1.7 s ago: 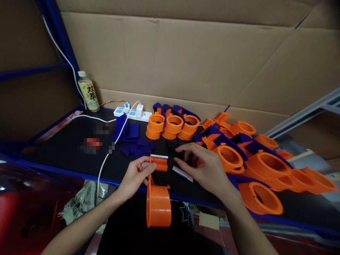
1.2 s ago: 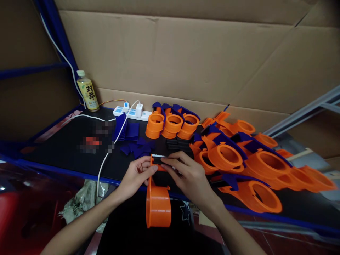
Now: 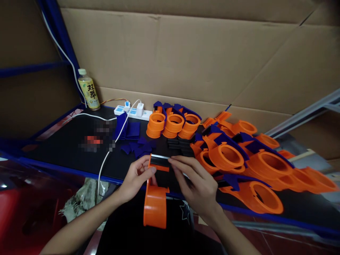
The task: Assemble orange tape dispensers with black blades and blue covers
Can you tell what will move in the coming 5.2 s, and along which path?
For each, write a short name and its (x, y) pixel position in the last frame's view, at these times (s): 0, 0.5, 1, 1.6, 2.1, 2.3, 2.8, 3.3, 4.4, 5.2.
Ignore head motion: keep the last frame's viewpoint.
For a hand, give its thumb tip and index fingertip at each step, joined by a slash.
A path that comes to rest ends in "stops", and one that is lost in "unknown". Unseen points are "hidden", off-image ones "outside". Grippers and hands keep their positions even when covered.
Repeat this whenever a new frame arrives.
orange tape dispenser frame: (155, 196) (150, 199) (153, 199) (142, 191) (143, 189) (144, 187) (148, 189) (147, 191) (151, 200) (148, 195)
black roller: (160, 162) (162, 170) (163, 169) (154, 159) (153, 157) (150, 153) (154, 155) (154, 156) (156, 162) hidden
small blue side cap: hidden hidden hidden hidden (162, 151) (172, 149) (164, 157) (163, 161) (167, 167) (148, 171)
left hand: (157, 167)/(159, 161) (159, 173)/(162, 162) (161, 172)/(163, 163) (148, 158)/(156, 158) (147, 157)/(155, 155) (146, 155)/(152, 151) (149, 156)/(153, 156) (152, 157)/(156, 159) (159, 168)/(163, 161) (157, 169)/(157, 159)
right hand: (175, 167)/(167, 161) (167, 162)/(163, 162) (166, 156)/(162, 158) (160, 150)/(159, 151) (163, 155)/(156, 148) (167, 155)/(164, 144) (161, 165)/(163, 151) (163, 168)/(164, 157) (168, 174)/(171, 148) (160, 157)/(155, 144)

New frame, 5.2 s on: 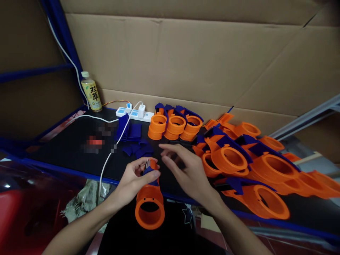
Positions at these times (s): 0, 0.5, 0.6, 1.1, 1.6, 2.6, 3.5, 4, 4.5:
orange tape dispenser frame: (150, 198) (145, 197) (144, 197) (145, 197) (154, 188) (157, 187) (160, 190) (162, 190) (163, 192)
small blue side cap: (149, 174) (144, 171) (145, 171) (141, 169) (139, 164) (135, 168) (145, 175) (152, 193) (153, 199)
curved blue cover: (135, 131) (135, 131) (135, 131) (138, 132) (164, 151) (170, 175) (170, 179) (176, 195) (176, 199)
left hand: (159, 171)/(158, 162) (151, 164)/(154, 157) (152, 164)/(155, 158) (147, 162)/(153, 156) (143, 157)/(147, 150) (144, 164)/(145, 149) (157, 181)/(152, 152) (163, 201)/(160, 162) (165, 210)/(163, 166)
right hand: (162, 160)/(157, 147) (147, 139)/(137, 136) (146, 138)/(138, 137) (145, 134)/(143, 133) (180, 157)/(183, 139) (172, 187)/(171, 162) (171, 193)/(168, 169) (170, 178)/(170, 178) (171, 179)/(171, 180)

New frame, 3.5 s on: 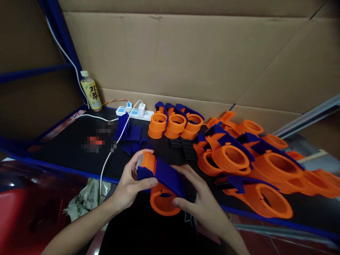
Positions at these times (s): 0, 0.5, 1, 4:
small blue side cap: (144, 174) (151, 191) (152, 197) hidden
curved blue cover: (169, 177) (174, 193) (175, 197) hidden
left hand: (157, 179)/(151, 150) (163, 199)/(159, 160) (164, 208)/(163, 164) (166, 173)/(171, 171)
right hand: (170, 191)/(168, 167) (169, 177)/(169, 177) (171, 177)/(171, 178) unknown

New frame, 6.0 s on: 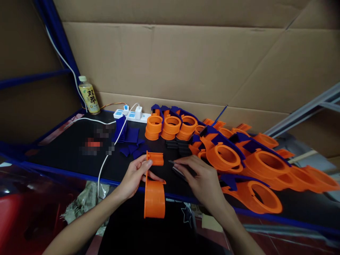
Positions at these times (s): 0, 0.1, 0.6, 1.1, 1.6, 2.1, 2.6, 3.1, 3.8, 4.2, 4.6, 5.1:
orange tape dispenser frame: (154, 189) (152, 192) (152, 200) (151, 195) (152, 192) (155, 188) (155, 190) (153, 189) (141, 198) (140, 198) (144, 191) (145, 190)
serrated metal blade: (173, 163) (169, 161) (160, 161) (156, 156) (156, 154) (153, 152) (154, 154) (152, 152) (154, 160) (153, 160) (146, 154) (145, 154)
black roller: hidden hidden hidden hidden (170, 144) (170, 151) (155, 158) (152, 157) (153, 165) (152, 166) (146, 158) (145, 158)
small blue side cap: hidden hidden hidden hidden hidden hidden hidden hidden hidden (149, 152) (156, 149) (158, 156)
left hand: (153, 159)/(158, 157) (154, 161)/(159, 159) (159, 169)/(164, 164) (155, 162)/(160, 161) (152, 159)/(158, 159) (152, 158)/(157, 157) (154, 162)/(157, 156) (152, 160)/(156, 157) (151, 163)/(153, 161) (151, 164)/(153, 163) (147, 156)/(149, 157) (147, 156)/(147, 158)
right hand: (177, 164)/(175, 164) (174, 163)/(170, 162) (166, 161)/(161, 162) (165, 154)/(158, 148) (174, 151)/(169, 145) (170, 155)/(167, 147) (163, 161)/(156, 157) (169, 165)/(159, 159) (158, 156)/(150, 147) (153, 153)/(149, 150) (162, 147)/(159, 149) (161, 154)/(156, 153)

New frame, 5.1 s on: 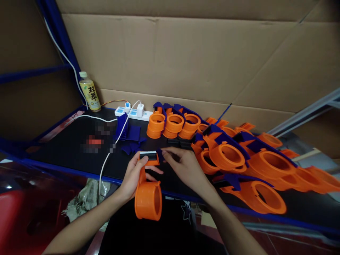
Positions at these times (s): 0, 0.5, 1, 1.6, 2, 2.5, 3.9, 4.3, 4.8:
orange tape dispenser frame: (148, 189) (141, 194) (145, 194) (147, 200) (144, 201) (153, 197) (154, 198) (141, 204) (141, 205)
serrated metal blade: (148, 152) (148, 153) (151, 155) (152, 158) (153, 159) hidden (155, 171) (160, 179) (160, 180)
black roller: (148, 157) (150, 157) (152, 160) (152, 163) (152, 164) (155, 165) hidden hidden hidden
small blue side cap: (160, 155) (164, 158) (161, 162) (161, 167) (161, 169) (164, 172) (158, 182) (159, 188) (158, 188)
left hand: (150, 154)/(150, 156) (146, 154)/(156, 165) (151, 157)/(152, 159) (156, 170)/(155, 162) (153, 171)/(157, 159) (161, 176)/(160, 158) (167, 188)/(166, 172) (168, 196)/(167, 174) (166, 195)/(164, 182)
right hand: (164, 153)/(159, 152) (162, 165)/(159, 150) (162, 169)/(161, 153) (162, 173)/(162, 160) (162, 174)/(166, 166) (165, 178)/(163, 163) (173, 165)/(162, 157) (171, 174)/(153, 177) (165, 192)/(155, 178)

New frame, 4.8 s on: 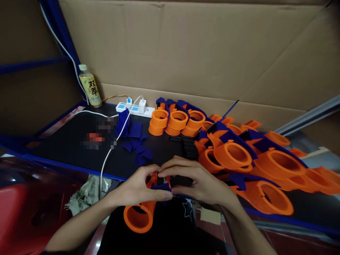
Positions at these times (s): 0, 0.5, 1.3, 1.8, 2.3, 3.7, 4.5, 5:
orange tape dispenser frame: (143, 204) (146, 206) (149, 193) (155, 187) (158, 185) (158, 174) (166, 185) (165, 183)
serrated metal blade: (164, 180) (164, 181) (150, 160) (144, 156) hidden (139, 166) (147, 164) (151, 176)
small blue side cap: (161, 187) (160, 189) (150, 170) (146, 166) (143, 163) (147, 179) (154, 177) (158, 192)
curved blue cover: (135, 129) (135, 129) (135, 129) (134, 130) (141, 122) (176, 176) (178, 178) (182, 187)
left hand: (170, 194)/(167, 181) (168, 197)/(167, 184) (157, 172)/(159, 159) (155, 174)/(154, 150) (150, 164)/(154, 149) (162, 184)/(148, 152) (167, 184)/(156, 154) (173, 198)/(162, 161)
right hand: (169, 192)/(158, 177) (170, 196)/(162, 180) (149, 138)/(144, 133) (136, 136)/(137, 134) (150, 126)/(148, 125) (188, 177)/(186, 157) (169, 188)/(165, 162) (174, 175)/(171, 160)

